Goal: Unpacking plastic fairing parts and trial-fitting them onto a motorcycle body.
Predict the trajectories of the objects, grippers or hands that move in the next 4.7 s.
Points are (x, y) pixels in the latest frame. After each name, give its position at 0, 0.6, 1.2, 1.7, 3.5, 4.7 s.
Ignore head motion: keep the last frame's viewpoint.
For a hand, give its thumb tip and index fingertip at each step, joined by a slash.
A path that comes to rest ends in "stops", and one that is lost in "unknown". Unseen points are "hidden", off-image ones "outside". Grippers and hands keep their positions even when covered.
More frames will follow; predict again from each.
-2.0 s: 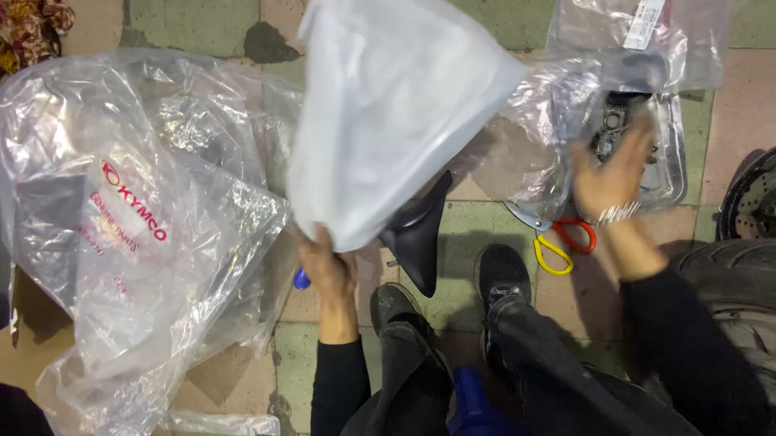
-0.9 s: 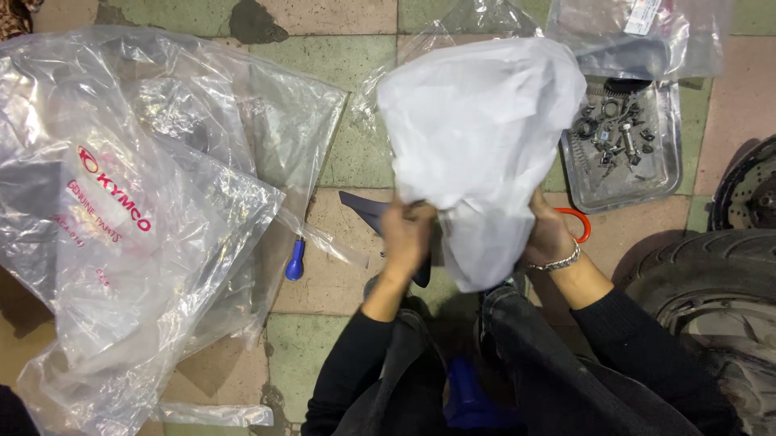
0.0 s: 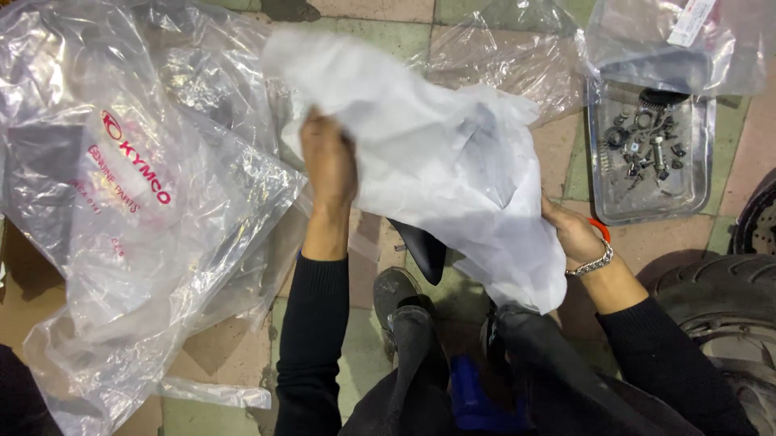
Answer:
white foam wrapping sheet: (443, 163) (465, 143) (523, 162) (475, 164) (385, 42) hidden
chrome V-shaped trim: hidden hidden (510, 192) (428, 198) (387, 244) (448, 195)
left hand: (332, 116)/(343, 116) (473, 226)/(468, 189) (474, 258)/(483, 256) (424, 180)/(435, 191) (399, 219)/(414, 225) (419, 230)/(414, 208)
right hand: (539, 196)/(508, 187) (559, 183)/(521, 176) (571, 184)/(538, 178) (558, 165)/(536, 188) (525, 66)/(534, 57) (465, 232)/(455, 217)

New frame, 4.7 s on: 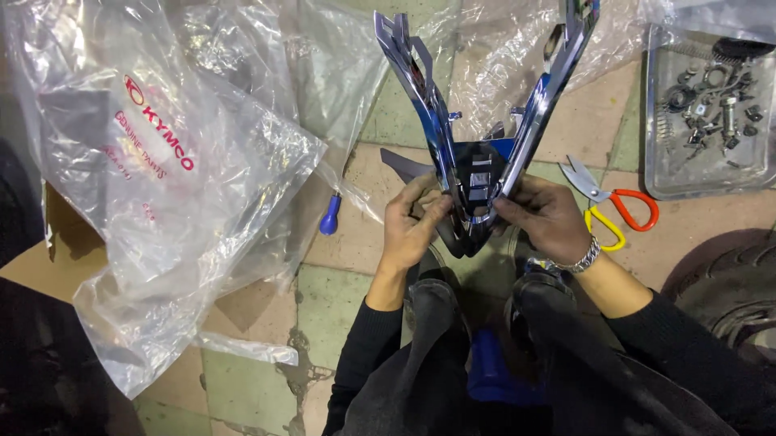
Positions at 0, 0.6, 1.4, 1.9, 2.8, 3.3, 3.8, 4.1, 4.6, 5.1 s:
chrome V-shaped trim: (480, 163) (479, 166) (575, 127) (564, 131) (527, 127) (535, 142) (485, 183) (484, 182) (485, 180) (490, 168)
black triangular fairing panel: (410, 167) (410, 167) (410, 167) (425, 199) (475, 121) (486, 134) (489, 84) (487, 83) (483, 85) (463, 89)
left hand: (447, 201)/(442, 178) (448, 199)/(446, 177) (415, 179)/(387, 158) (396, 202)/(389, 188) (431, 134)/(405, 108) (441, 129)/(423, 110) (424, 94)/(416, 87) (424, 95)/(412, 91) (420, 90)/(411, 83) (406, 85)/(404, 81)
right hand: (497, 205)/(487, 188) (511, 196)/(492, 189) (572, 170)/(577, 145) (567, 174)/(569, 165) (502, 195)/(496, 176) (529, 185)/(509, 168) (530, 189)/(520, 172) (527, 190)/(516, 171) (528, 182)/(513, 163) (534, 183)/(517, 182)

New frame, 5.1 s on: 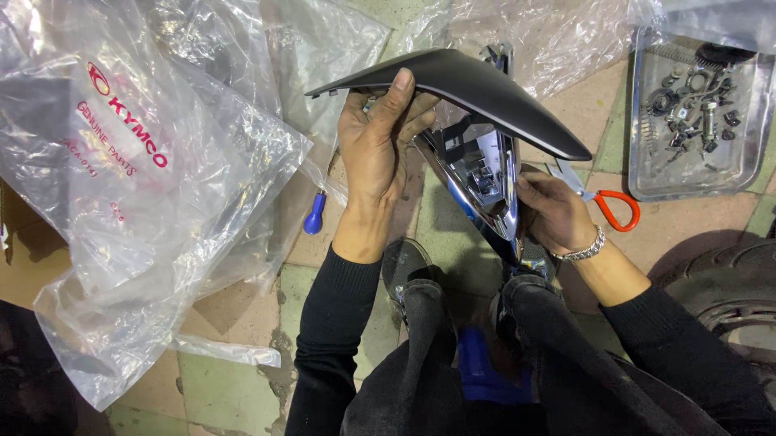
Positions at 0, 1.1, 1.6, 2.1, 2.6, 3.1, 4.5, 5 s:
chrome V-shaped trim: (480, 167) (652, 198) hidden (536, 317) (462, 297) (463, 318) stops
black triangular fairing panel: (461, 87) hidden hidden (264, 423) outside outside outside outside
right hand: (524, 183)/(507, 182) (709, 231)/(745, 178) unknown

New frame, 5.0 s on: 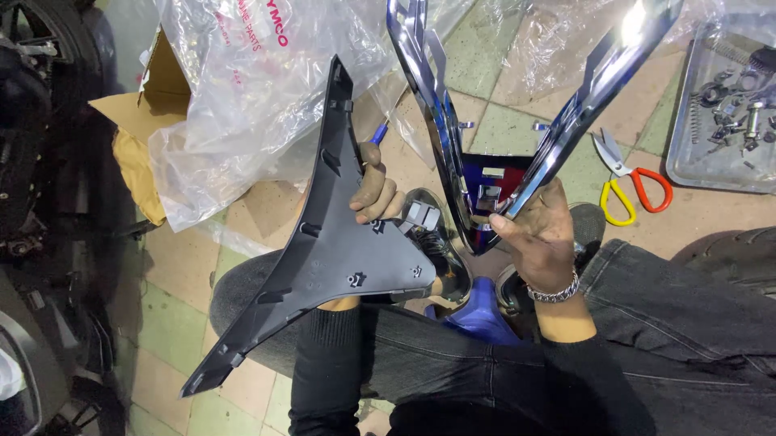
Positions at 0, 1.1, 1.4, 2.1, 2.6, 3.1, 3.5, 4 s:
chrome V-shaped trim: (495, 176) (411, 231) (416, 226) (428, 218) (497, 174) (521, 150) (524, 148) (535, 71)
black triangular fairing panel: (332, 246) (424, 152) (431, 136) (417, 125) (443, 141) (452, 147) (452, 150) (476, 163)
left hand: (325, 165)/(374, 162) (349, 147)/(357, 128) (366, 146)/(363, 126) (354, 144)/(337, 122) (379, 150)/(368, 121) (392, 153)/(378, 119) (393, 154)/(380, 117) (421, 163)/(409, 129)
right hand: (496, 220)/(521, 174) (446, 246)/(447, 201) (453, 252)/(452, 199) (469, 243)/(464, 186) (488, 223)/(478, 176) (507, 197)/(496, 170) (504, 200)/(502, 178) (508, 201)/(501, 166)

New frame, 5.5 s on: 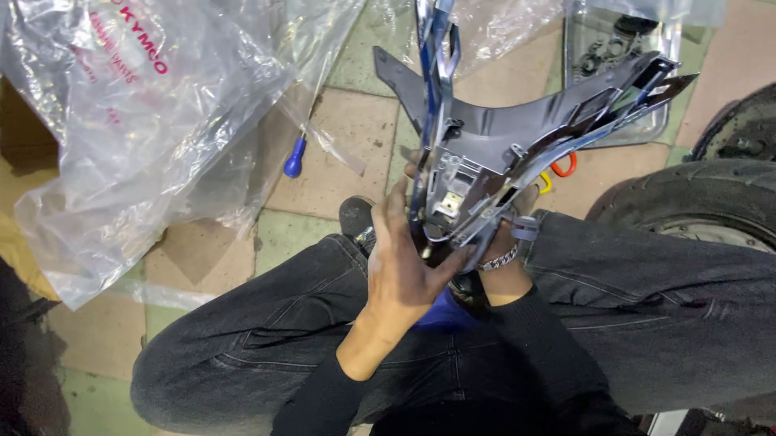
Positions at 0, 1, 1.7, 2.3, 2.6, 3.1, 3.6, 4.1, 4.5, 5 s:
chrome V-shaped trim: (470, 176) (409, 161) (400, 167) stops
left hand: (466, 249)/(398, 173) (400, 238)/(432, 212) (349, 223)/(436, 219) (344, 224)/(439, 207) (345, 227)/(445, 196) (347, 226)/(441, 203) (350, 227)/(442, 209) stops
right hand: (534, 181)/(434, 146) (526, 188)/(492, 119) (498, 195)/(491, 128) (535, 182)/(485, 151) (543, 180)/(486, 146) (546, 188)/(485, 138) (547, 192)/(492, 151) (573, 173)/(500, 142) (574, 173)/(500, 140) (561, 169)/(495, 158)

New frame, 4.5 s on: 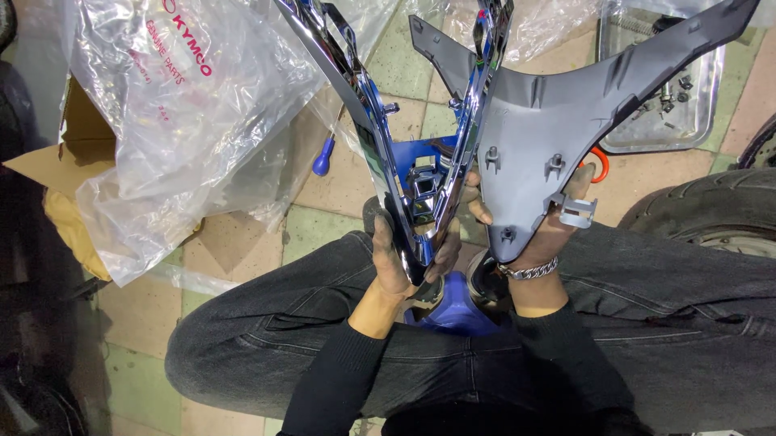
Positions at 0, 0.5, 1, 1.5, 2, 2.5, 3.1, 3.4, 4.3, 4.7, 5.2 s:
chrome V-shaped trim: (422, 165) (421, 164) (421, 163) (422, 164) (410, 159) (416, 163) (420, 164) (422, 164) (434, 164) (454, 151) (458, 140)
black triangular fairing panel: (540, 127) (536, 126) (537, 125) (536, 127) (555, 126) (558, 120) (557, 120) (557, 121) (562, 122) (533, 120) (531, 121)
left hand: (372, 222)/(461, 208) (370, 222)/(461, 209) (372, 223)/(456, 216) (372, 223)/(455, 219) (365, 223)/(458, 186) (365, 216)/(466, 192) (369, 218)/(469, 200) (368, 216)/(461, 211) (395, 228)/(457, 231) (445, 230)/(451, 196) (458, 224)/(443, 183)
right hand: (599, 175)/(523, 141) (586, 172)/(516, 159) (599, 170)/(513, 149) (598, 171)/(513, 150) (518, 178)/(572, 124) (515, 178)/(573, 126) (511, 179)/(570, 122) (513, 179)/(568, 124) (519, 182)/(574, 129) (501, 186)/(547, 121) (527, 182)/(528, 127)

